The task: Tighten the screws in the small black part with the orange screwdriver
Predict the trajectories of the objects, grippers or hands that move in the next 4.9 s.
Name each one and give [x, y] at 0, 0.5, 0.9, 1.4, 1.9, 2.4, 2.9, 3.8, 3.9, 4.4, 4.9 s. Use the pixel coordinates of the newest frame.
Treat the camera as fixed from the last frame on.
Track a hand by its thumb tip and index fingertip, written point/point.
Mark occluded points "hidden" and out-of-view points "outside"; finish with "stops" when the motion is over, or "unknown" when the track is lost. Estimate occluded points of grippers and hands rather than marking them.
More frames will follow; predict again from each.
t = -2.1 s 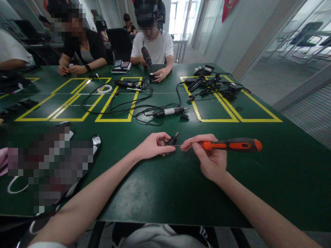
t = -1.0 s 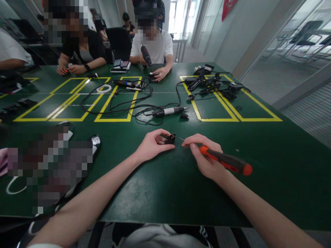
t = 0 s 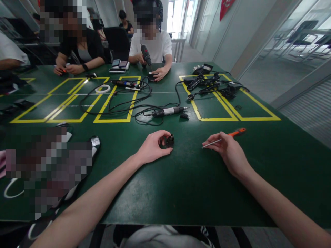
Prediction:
orange and black screwdriver: [227, 136] [204, 144] [207, 123] [189, 125] [188, 126] [187, 129] [186, 124] [189, 126] [188, 125] [188, 128] [188, 130]
left hand: [171, 150]/[172, 140] [173, 149]/[171, 140] [173, 150]/[174, 140] [178, 152]/[173, 144] [176, 150]/[172, 144] [176, 151]/[172, 144] [174, 149]/[176, 140] [175, 152]/[174, 141] [173, 150]/[175, 141] [175, 154]/[171, 146] [175, 154]/[168, 148]
right hand: [218, 129]/[210, 139] [198, 136]/[190, 145] [184, 128]/[193, 139] [174, 133]/[180, 140] [178, 135]/[177, 134] [177, 144]/[183, 143] [180, 140]/[177, 139] [176, 137]/[188, 137] [175, 138]/[185, 137] [175, 144]/[187, 142] [172, 145]/[190, 142]

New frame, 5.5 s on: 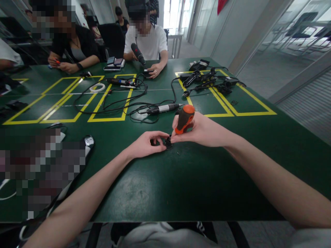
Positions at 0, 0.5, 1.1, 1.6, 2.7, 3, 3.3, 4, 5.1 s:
right hand: [168, 144]/[176, 142] [172, 142]/[162, 127] [171, 142]/[176, 137] [172, 142]/[175, 133] [175, 139]/[171, 130] [175, 138]/[167, 130] [172, 136]/[172, 136] [175, 136]/[168, 132] [175, 135]/[168, 127]

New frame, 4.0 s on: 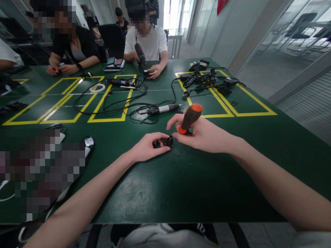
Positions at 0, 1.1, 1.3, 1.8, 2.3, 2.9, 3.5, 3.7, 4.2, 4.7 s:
right hand: [175, 136]/[168, 132] [176, 136]/[168, 128] [172, 135]/[171, 134] [173, 132]/[173, 132] [176, 134]/[172, 131] [177, 136]/[172, 129] [177, 139]/[175, 134] [177, 135]/[174, 131] stops

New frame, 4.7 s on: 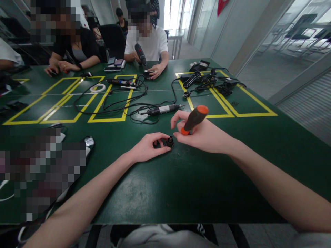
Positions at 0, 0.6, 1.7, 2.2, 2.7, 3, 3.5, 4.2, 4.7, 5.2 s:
orange and black screwdriver: [188, 127] [187, 124] [190, 126] [184, 122] [192, 128] [192, 127] [185, 121] stops

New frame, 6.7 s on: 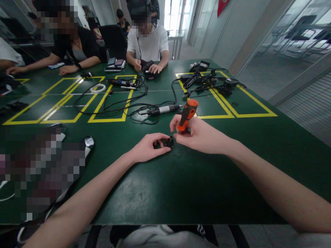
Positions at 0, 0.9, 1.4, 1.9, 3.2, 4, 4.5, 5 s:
orange and black screwdriver: [183, 123] [188, 125] [187, 125] [186, 123] [186, 125] [192, 129] [186, 124] [192, 127]

